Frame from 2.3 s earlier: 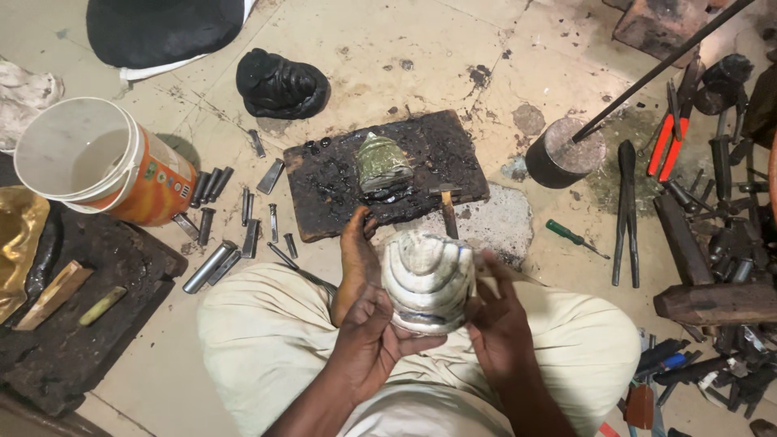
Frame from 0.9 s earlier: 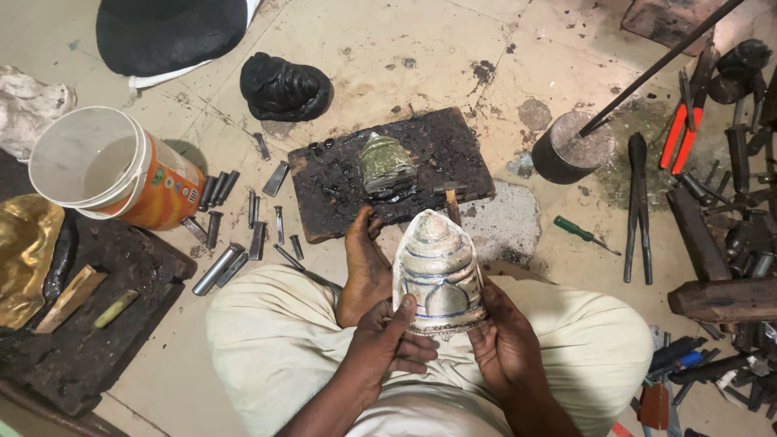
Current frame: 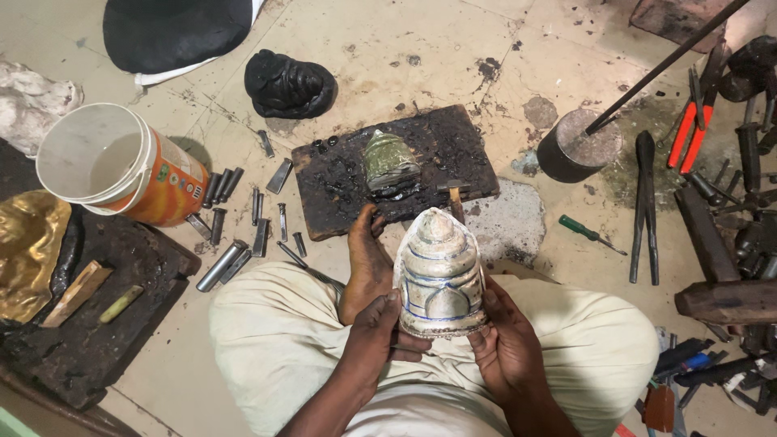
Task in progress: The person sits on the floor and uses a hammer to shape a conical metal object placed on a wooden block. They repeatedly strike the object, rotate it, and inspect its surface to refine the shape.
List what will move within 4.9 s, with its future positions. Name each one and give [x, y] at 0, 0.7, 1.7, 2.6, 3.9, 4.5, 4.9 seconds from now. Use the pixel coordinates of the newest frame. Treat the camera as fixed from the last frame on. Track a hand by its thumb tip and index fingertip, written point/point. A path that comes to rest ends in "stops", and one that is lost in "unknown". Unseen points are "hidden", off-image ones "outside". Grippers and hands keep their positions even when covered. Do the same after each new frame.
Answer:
silver conical metal crown shell: [439, 274] [445, 286] [436, 317] [452, 299] [423, 307] [415, 310] [413, 311]
left hand: [394, 295]/[414, 310] [397, 299]/[414, 308] [373, 284]/[424, 273] [416, 330]/[403, 276] [396, 291]/[390, 263] stops
right hand: [493, 295]/[477, 276] [500, 306]/[491, 273] [496, 347]/[497, 308] [507, 320]/[516, 287] [477, 312]/[462, 295] [464, 320]/[453, 303] [461, 326]/[452, 305]

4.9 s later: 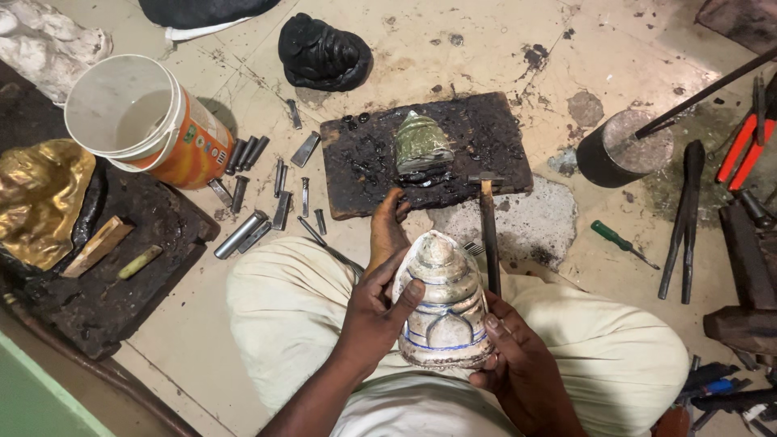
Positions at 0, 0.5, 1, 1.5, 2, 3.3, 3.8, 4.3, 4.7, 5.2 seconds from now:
silver conical metal crown shell: [441, 302] [445, 304] [458, 309] [476, 319] [501, 326] [488, 339] [482, 339] [482, 330] [490, 314] [484, 310]
left hand: [423, 282]/[418, 248] [417, 289]/[415, 252] [427, 305]/[415, 261] [434, 327]/[437, 301] [418, 321]/[427, 308] [440, 268]/[465, 283] [422, 267]/[455, 282] [411, 263]/[450, 269] [431, 248]/[412, 205] [430, 244]/[458, 241]
right hand: [489, 323]/[478, 299] [494, 320]/[485, 293] [508, 319]/[502, 287] [520, 308]/[523, 277] [545, 291]/[533, 264] [530, 270]/[510, 246] [563, 306]/[547, 288] [534, 315]/[537, 282] [542, 304]/[543, 280] [535, 304]/[532, 278]

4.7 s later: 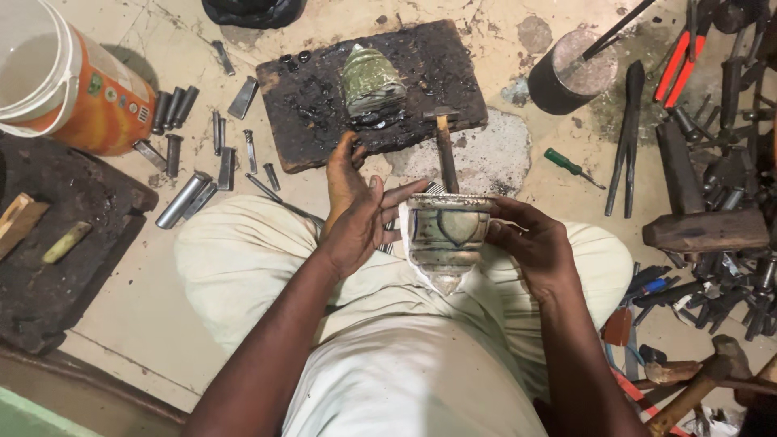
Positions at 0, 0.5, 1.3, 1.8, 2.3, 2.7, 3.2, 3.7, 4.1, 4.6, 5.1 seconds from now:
silver conical metal crown shell: [446, 240] [440, 239] [440, 236] [441, 235] [442, 238] [442, 238] [441, 239] [441, 239] [445, 240] [445, 249] [444, 263]
left hand: [377, 176]/[354, 135] [378, 176]/[408, 173] [357, 175]/[402, 171] [358, 175]/[402, 171] [361, 177]/[386, 159] [362, 178]/[356, 146] [363, 179]/[354, 145] [389, 203]/[410, 185] [394, 218]/[410, 185] [407, 250]/[407, 193] [402, 251]/[400, 193]
right hand: [494, 225]/[495, 203] [488, 227]/[484, 202] [492, 224]/[486, 201] [491, 227]/[487, 202] [491, 226]/[488, 203] [490, 224]/[487, 202] [489, 226]/[487, 202] [490, 224]/[486, 202] [488, 227]/[484, 204] [494, 247]/[494, 217] [508, 262]/[495, 220]

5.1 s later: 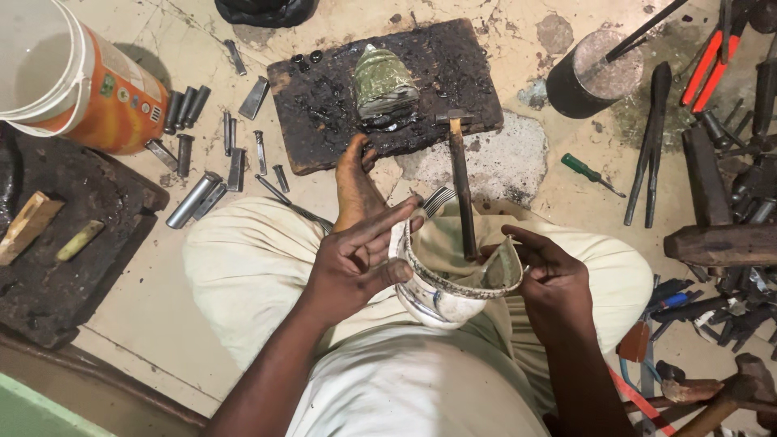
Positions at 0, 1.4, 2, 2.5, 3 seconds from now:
silver conical metal crown shell: [453, 279] [434, 301] [462, 267] [410, 257] [409, 240]
left hand: [411, 268]/[410, 208] [392, 264]/[389, 239] [392, 286]/[369, 201] [338, 253]/[399, 230] [331, 244]/[375, 215]
right hand: [518, 278]/[505, 234] [494, 271]/[488, 276] [524, 270]/[526, 237] [500, 304]/[512, 290] [510, 273]/[508, 254]

